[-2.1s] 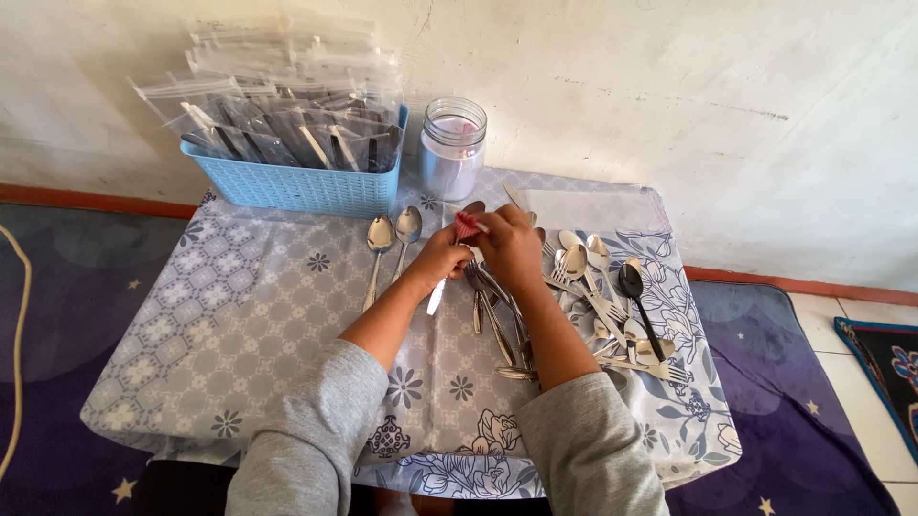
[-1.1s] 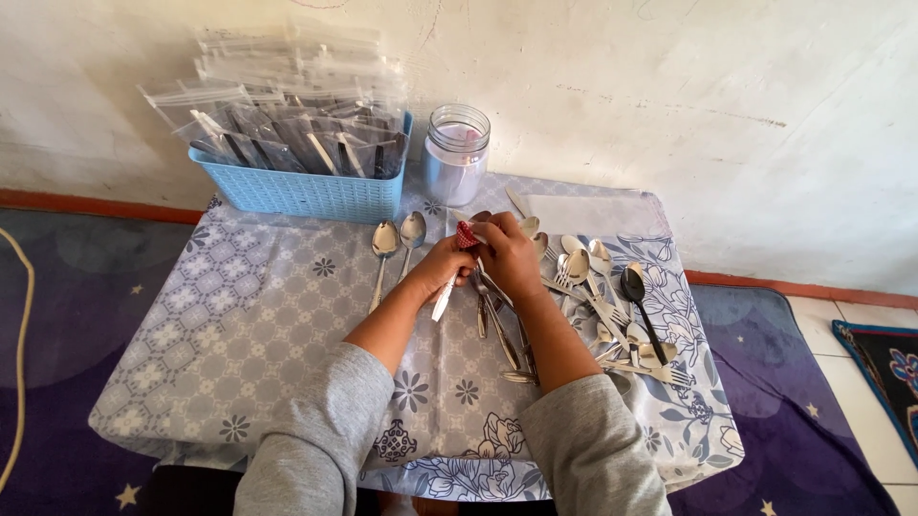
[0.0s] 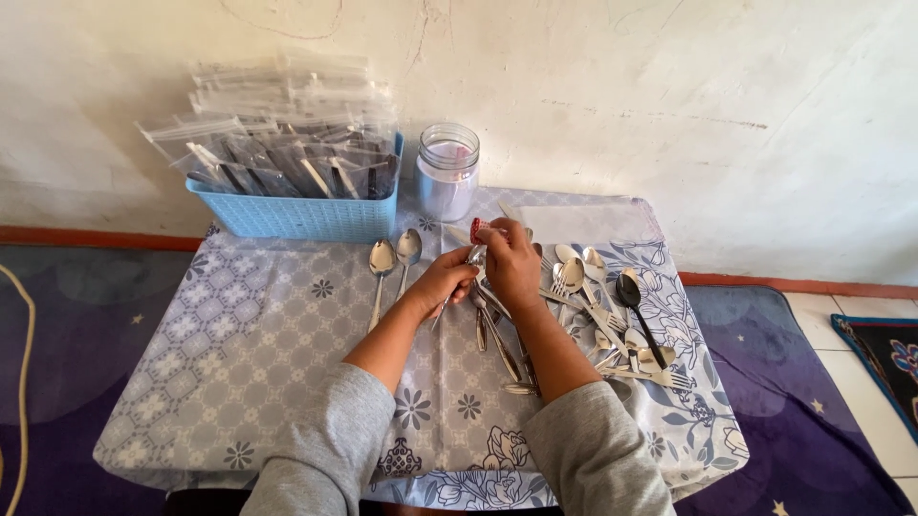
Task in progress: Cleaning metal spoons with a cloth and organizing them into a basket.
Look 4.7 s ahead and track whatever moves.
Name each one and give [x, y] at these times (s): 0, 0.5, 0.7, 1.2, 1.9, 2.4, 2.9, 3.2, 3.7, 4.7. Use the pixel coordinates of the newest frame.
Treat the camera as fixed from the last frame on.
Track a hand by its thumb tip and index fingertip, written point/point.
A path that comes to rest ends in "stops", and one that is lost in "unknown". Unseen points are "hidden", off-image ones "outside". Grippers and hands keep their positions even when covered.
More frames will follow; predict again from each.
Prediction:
small red patterned cloth: [478, 231] [467, 240] [485, 229] [471, 234] [451, 255] [475, 234] [537, 224] [522, 238] [557, 211] [530, 237]
metal spoon: [458, 284] [458, 286] [458, 284] [468, 280] [462, 264] [452, 282] [421, 276] [413, 285] [413, 286] [408, 280]
left hand: [476, 270]/[483, 253] [471, 262]/[462, 226] [474, 268]/[474, 232] [457, 249]/[462, 223] [435, 231]/[441, 216] [468, 250]/[468, 229] [425, 249]/[424, 233] [417, 255]/[414, 231] [448, 261]/[452, 245] [474, 286]/[478, 273]
right hand: [490, 238]/[478, 237] [484, 249]/[473, 242] [496, 242]/[485, 235] [492, 251]/[474, 243] [468, 278]/[453, 273] [491, 248]/[478, 240] [540, 240]/[536, 224] [529, 251]/[520, 239] [560, 231]/[558, 214] [536, 249]/[531, 237]

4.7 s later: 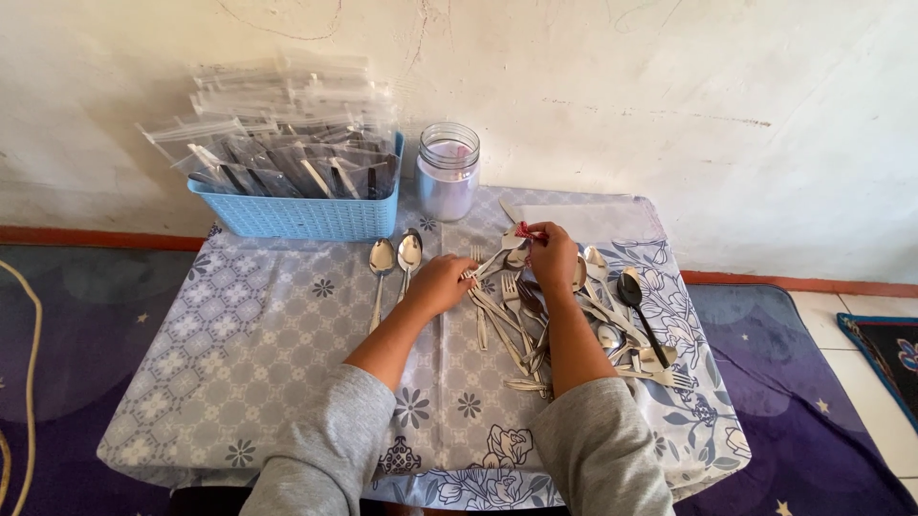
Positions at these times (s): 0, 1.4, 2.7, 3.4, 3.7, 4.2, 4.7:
small red patterned cloth: [526, 232] [491, 229] [478, 230] [489, 228] [509, 217] [523, 207] [498, 220]
metal fork: [495, 322] [484, 255] [479, 256] stops
left hand: [471, 282]/[475, 270] [481, 274]/[490, 252] [470, 257]/[483, 258] [462, 242]/[480, 248] [470, 257]/[483, 252] [468, 261]/[473, 249] [471, 268]/[478, 256]
right hand: [533, 244]/[527, 232] [494, 232]/[499, 222] [486, 238]/[481, 228] [502, 242]/[492, 228] [517, 237]/[510, 218] [527, 231]/[524, 214] [511, 234]/[504, 221]

